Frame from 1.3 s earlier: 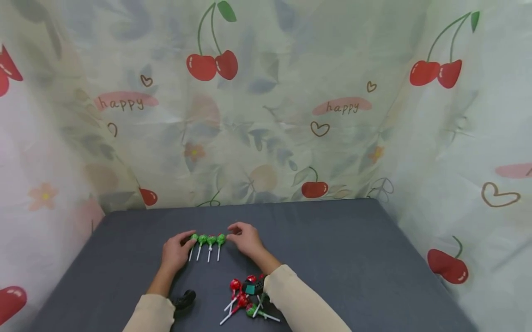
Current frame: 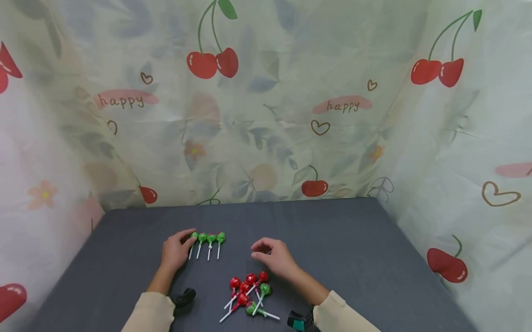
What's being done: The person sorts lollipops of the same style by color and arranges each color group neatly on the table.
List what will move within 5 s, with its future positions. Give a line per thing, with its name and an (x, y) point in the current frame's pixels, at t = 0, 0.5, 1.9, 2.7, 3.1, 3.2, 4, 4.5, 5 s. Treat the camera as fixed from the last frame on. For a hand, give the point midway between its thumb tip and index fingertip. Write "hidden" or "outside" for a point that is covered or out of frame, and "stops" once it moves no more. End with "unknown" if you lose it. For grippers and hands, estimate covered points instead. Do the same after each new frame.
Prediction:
green lollipop: (265, 290) (265, 290) (264, 291) (265, 288) (267, 281) (267, 280) (261, 257) (255, 244) (246, 234)
right hand: (253, 248) (261, 265) (263, 286) (264, 282) (265, 277) (265, 275) (260, 253) (253, 239) (245, 230)

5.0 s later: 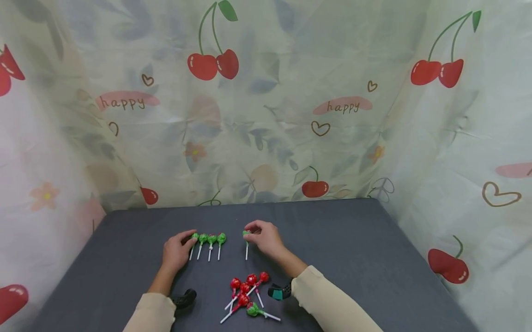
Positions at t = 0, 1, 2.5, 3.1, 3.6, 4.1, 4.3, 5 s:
green lollipop: (247, 235) (233, 237) stops
right hand: (246, 231) (233, 233) (230, 234) (230, 234) (230, 234) (230, 234) (231, 234) (237, 232)

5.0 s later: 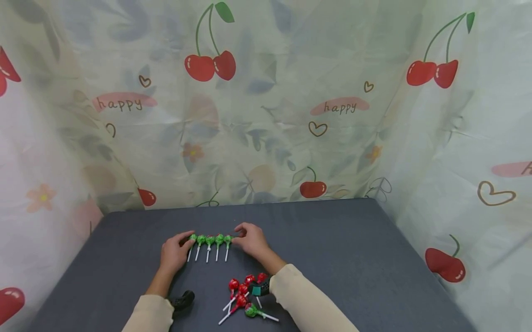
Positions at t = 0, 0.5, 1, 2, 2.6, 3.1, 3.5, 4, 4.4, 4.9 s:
green lollipop: (250, 311) (250, 311) (250, 311) (253, 310) (253, 302) (251, 267) (248, 244) (247, 233) (242, 233) (239, 237)
right hand: (235, 233) (236, 235) (238, 265) (250, 310) (250, 299) (248, 265) (246, 242) (247, 230) (243, 231) (240, 234)

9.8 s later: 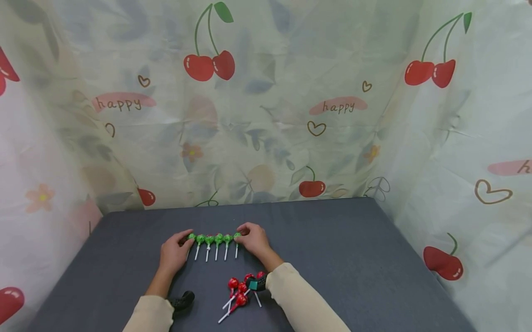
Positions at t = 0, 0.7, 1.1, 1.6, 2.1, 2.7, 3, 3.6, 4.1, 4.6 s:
right hand: (238, 232) (238, 233) (238, 233) (238, 233) (238, 233) (238, 233) (240, 230) (246, 231) (256, 252) (259, 264)

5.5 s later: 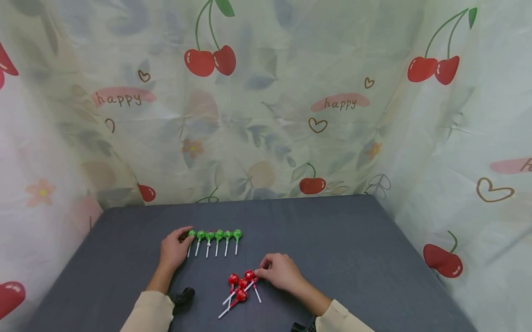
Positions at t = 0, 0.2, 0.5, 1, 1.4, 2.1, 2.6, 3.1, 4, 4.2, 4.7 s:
red lollipop: (260, 273) (260, 273) (265, 270) (281, 243) (295, 229) (308, 226) (305, 228) (304, 230) stops
right hand: (259, 268) (259, 268) (262, 263) (278, 240) (292, 227) (304, 224) (302, 226) (301, 227) stops

